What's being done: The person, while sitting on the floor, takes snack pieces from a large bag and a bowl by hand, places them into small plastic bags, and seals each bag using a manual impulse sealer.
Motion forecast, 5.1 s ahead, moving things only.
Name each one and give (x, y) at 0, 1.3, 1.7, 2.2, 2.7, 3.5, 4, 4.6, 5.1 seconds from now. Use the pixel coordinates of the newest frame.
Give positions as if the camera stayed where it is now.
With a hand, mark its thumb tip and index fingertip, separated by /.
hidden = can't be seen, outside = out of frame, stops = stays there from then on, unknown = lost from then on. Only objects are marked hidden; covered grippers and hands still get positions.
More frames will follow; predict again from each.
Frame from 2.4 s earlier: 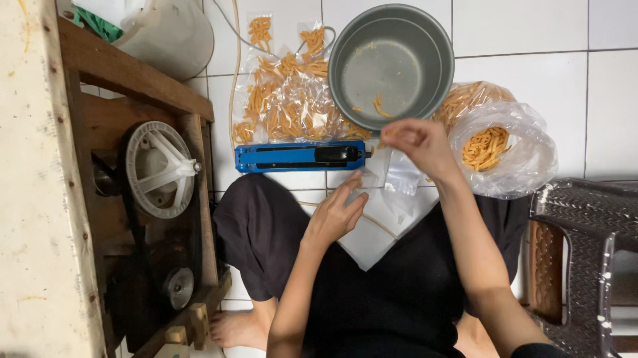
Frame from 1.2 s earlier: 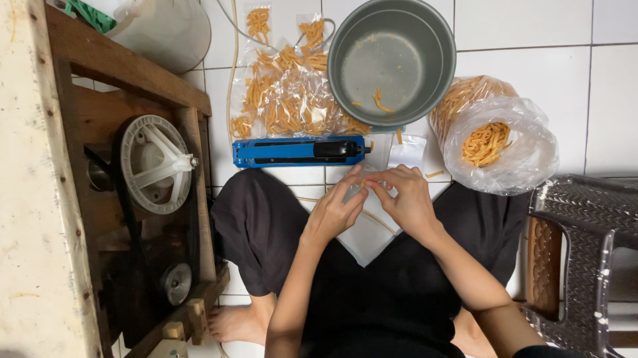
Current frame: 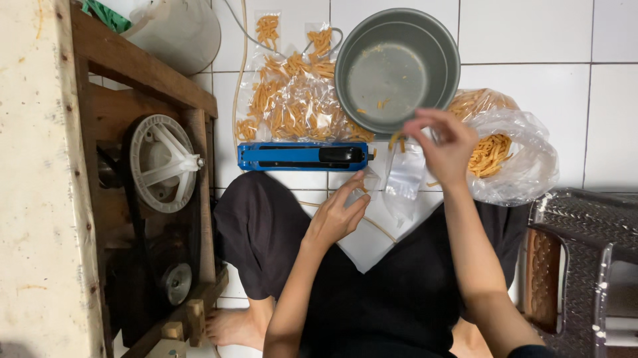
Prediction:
small clear plastic bag: (366, 184) (364, 184) (364, 185) (365, 183) (367, 189) (366, 186) (365, 187) (364, 187) (369, 199)
right hand: (401, 127)/(414, 110) (389, 108)/(384, 104) (384, 107)/(388, 104) (384, 160)/(385, 154) (375, 192)/(381, 187) (372, 113)/(371, 112) (391, 112)/(390, 106) (379, 113)/(376, 109) (379, 195)/(380, 195)

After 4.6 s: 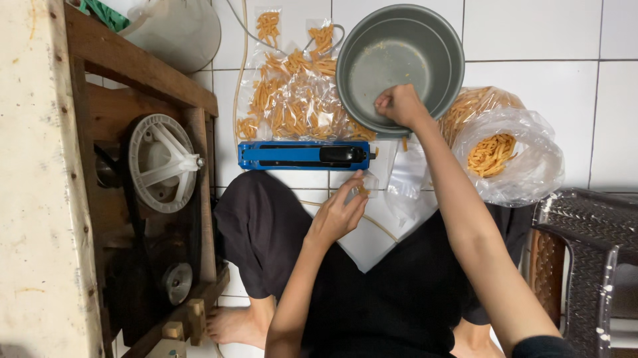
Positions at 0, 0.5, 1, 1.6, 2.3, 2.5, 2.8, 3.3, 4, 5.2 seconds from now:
small clear plastic bag: (363, 186) (368, 198) (372, 225) (351, 206) (313, 142) (304, 122) (301, 122) (311, 124) (317, 140) (326, 131)
left hand: (367, 197)/(366, 196) (372, 208)/(371, 206) (371, 221)/(366, 213) (345, 200)/(342, 195) (311, 137)/(308, 133) (249, 85)/(288, 91) (301, 99)/(307, 86) (311, 117)/(313, 103) (327, 136)/(329, 127) (327, 146)/(328, 125)
right hand: (380, 110)/(377, 106) (378, 194)/(379, 195) (384, 216)/(386, 216) (360, 209)/(359, 208) (319, 137)/(317, 124) (310, 109)/(309, 103) (303, 119)/(300, 119) (332, 170)/(332, 151) (341, 162)/(338, 150) (341, 163)/(340, 152)

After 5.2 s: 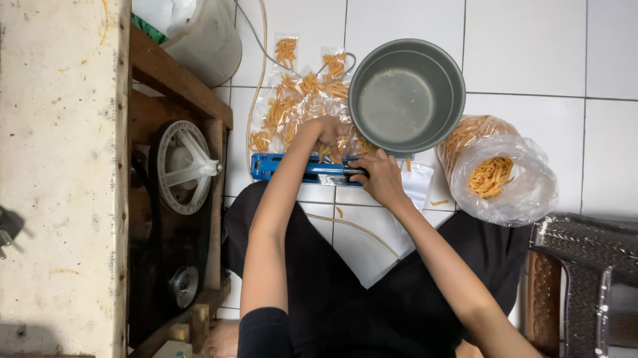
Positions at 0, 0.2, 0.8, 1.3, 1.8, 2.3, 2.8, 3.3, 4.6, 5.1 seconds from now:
small clear plastic bag: (337, 149) (337, 146) (307, 148) (317, 146) (306, 136) (334, 214) (333, 196) (333, 194) (338, 208) (308, 125)
left hand: (337, 163)/(338, 145) (336, 155)/(338, 137) (315, 140)/(312, 134) (326, 136)/(325, 129) (309, 112)/(305, 109) (330, 215)/(319, 218) (334, 195)/(321, 199) (335, 189)/(323, 194) (339, 206)/(335, 205) (311, 121)/(304, 117)

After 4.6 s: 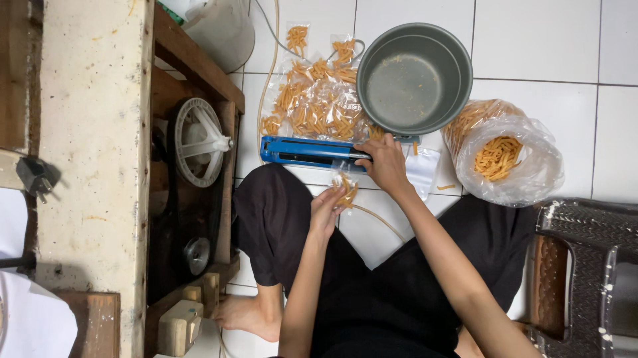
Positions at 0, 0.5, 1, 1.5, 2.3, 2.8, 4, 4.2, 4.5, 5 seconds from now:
small clear plastic bag: (345, 190) (317, 109) hidden hidden hidden hidden hidden hidden hidden hidden
handful of orange snack sticks: hidden hidden hidden hidden (485, 159) (486, 159) (545, 152) (475, 116) (406, 111) (405, 112)
left hand: (346, 188)/(342, 187) (320, 105)/(314, 101) (268, 173)/(275, 171) (328, 192)/(335, 196) (338, 192)/(345, 196) (340, 194)/(346, 197) stops
right hand: (357, 163)/(355, 150) (357, 155)/(356, 144) (493, 165)/(490, 160) (477, 155)/(480, 148) (478, 165)/(485, 155) (484, 162)/(487, 150) (537, 161)/(554, 147) (476, 125)/(487, 108) (410, 116)/(404, 106) (484, 151)/(483, 141)

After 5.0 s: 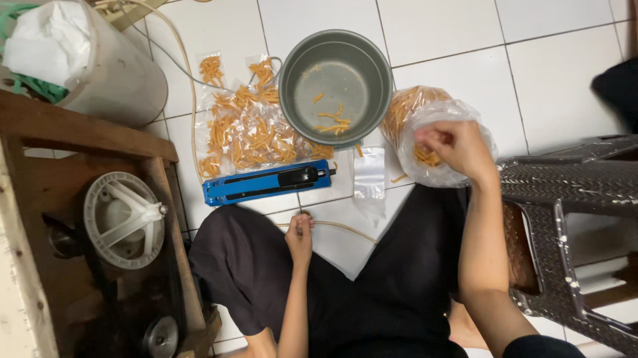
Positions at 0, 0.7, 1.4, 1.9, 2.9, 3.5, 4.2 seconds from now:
right hand: (419, 145)/(415, 136) (429, 151)/(431, 143) (438, 147)/(440, 141) (363, 119)/(360, 113) (419, 163)/(419, 147) (445, 151)/(456, 136) (376, 234)/(375, 227)

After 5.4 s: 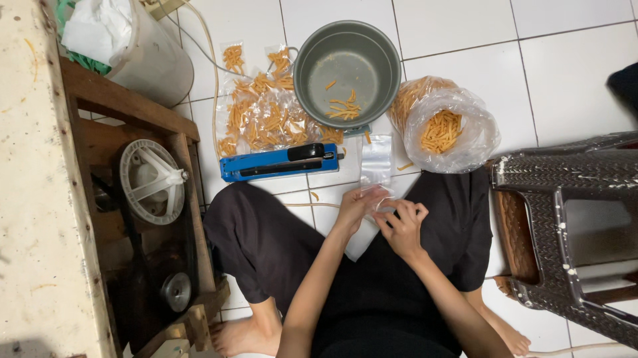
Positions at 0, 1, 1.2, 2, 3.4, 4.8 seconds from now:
small clear plastic bag: (375, 201) (365, 199) (365, 203) (369, 200) (344, 172) (355, 183)
left hand: (377, 189)/(380, 187) (370, 192)/(361, 191) (372, 194)/(364, 190) (377, 204)/(377, 182) (345, 187)/(345, 186) (357, 195)/(355, 192)
right hand: (374, 213)/(381, 219) (369, 189)/(372, 187) (368, 195)/(375, 198) (369, 202)/(369, 206) (340, 119)/(333, 112) (361, 186)/(361, 188)

